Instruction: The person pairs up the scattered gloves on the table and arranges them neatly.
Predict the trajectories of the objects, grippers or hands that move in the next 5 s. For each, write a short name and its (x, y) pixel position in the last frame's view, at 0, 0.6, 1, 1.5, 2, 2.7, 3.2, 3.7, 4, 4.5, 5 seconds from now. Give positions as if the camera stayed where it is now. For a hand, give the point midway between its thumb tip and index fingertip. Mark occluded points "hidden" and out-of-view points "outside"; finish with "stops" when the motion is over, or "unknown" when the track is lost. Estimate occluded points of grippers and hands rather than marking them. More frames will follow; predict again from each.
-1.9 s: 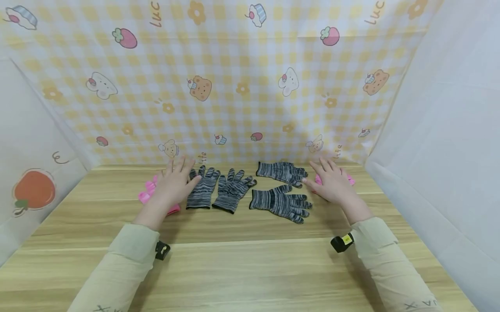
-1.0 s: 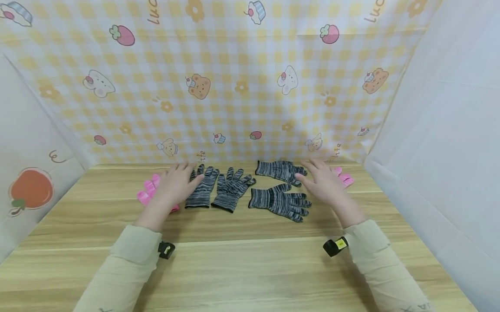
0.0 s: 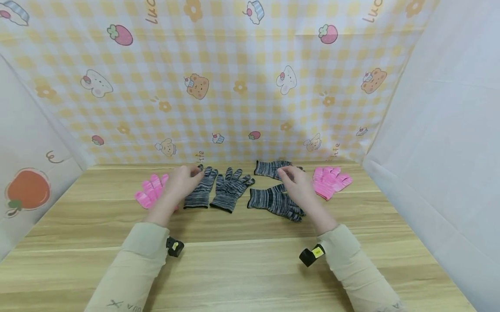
left hand: (199, 172) (201, 174) (203, 174) (207, 175) (211, 176) (213, 178) (214, 180) (213, 184) (212, 186) stops
right hand: (276, 170) (262, 174) (256, 177) (247, 179) (245, 183) (243, 184) (242, 184) (243, 185) (243, 185) (244, 188) (243, 190)

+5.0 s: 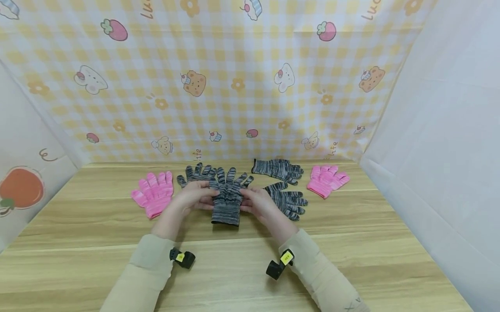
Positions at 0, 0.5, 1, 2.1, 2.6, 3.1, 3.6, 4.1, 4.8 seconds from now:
gray and black knit glove: (227, 198) (225, 204) (222, 214) (220, 226) stops
left hand: (210, 189) (207, 193) (204, 200) (200, 211) (199, 214) (199, 216) (199, 216) (198, 213) (211, 229)
right hand: (240, 189) (235, 197) (233, 207) (231, 218) (231, 220) (233, 217) (235, 215) (239, 208) (227, 223)

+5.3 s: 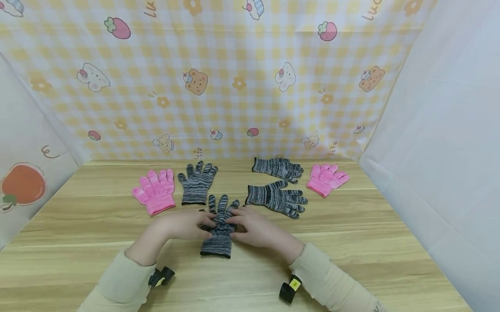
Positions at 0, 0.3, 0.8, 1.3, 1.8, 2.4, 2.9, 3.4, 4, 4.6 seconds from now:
left hand: (210, 234) (210, 236) (211, 229) (213, 225) (216, 212) (228, 195) (237, 182) (245, 178) (248, 180) (249, 182)
right hand: (224, 229) (223, 232) (223, 233) (224, 229) (229, 218) (245, 199) (263, 189) (276, 181) (291, 178) (295, 181)

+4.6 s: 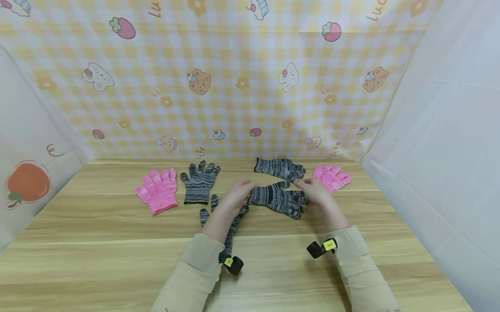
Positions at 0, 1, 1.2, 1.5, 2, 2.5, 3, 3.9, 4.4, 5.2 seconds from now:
gray and black knit glove: (280, 198) (279, 199) (280, 199) (281, 201) (283, 203) (283, 203) (281, 204) (276, 204) (268, 202) (259, 199)
left hand: (252, 182) (246, 180) (246, 180) (249, 182) (251, 182) (251, 184) (257, 190) (260, 196) (255, 191) (247, 187)
right hand: (298, 182) (296, 186) (295, 187) (293, 189) (291, 192) (289, 191) (286, 189) (282, 187) (278, 189) (272, 188)

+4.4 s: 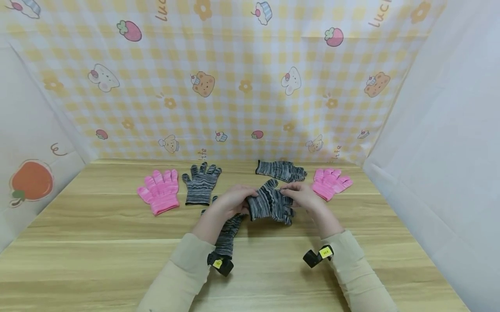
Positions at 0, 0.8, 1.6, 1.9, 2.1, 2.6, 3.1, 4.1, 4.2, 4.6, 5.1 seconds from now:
gray and black knit glove: (271, 203) (262, 200) (253, 193) (250, 190) (248, 189) (245, 192) (241, 204) (229, 213) (226, 213) (224, 215) (221, 219)
left hand: (256, 192) (248, 189) (239, 185) (235, 182) (234, 181) (228, 185) (226, 198) (215, 199) (213, 198) (211, 197) (209, 197)
right hand: (279, 191) (273, 190) (271, 192) (268, 192) (265, 193) (259, 194) (256, 200) (236, 209) (232, 209) (228, 209) (226, 212)

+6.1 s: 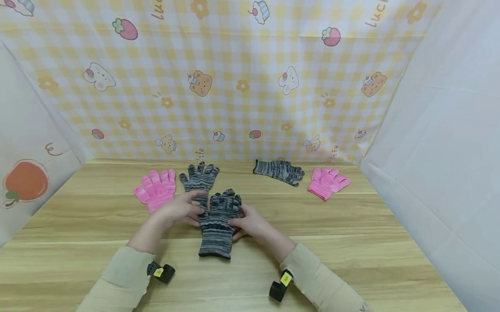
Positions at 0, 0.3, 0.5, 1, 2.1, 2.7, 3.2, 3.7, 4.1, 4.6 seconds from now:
left hand: (202, 202) (199, 202) (198, 204) (198, 208) (198, 214) stops
right hand: (224, 217) (223, 218) (223, 218) (223, 221) (225, 218) (234, 217) (238, 221) (240, 207) stops

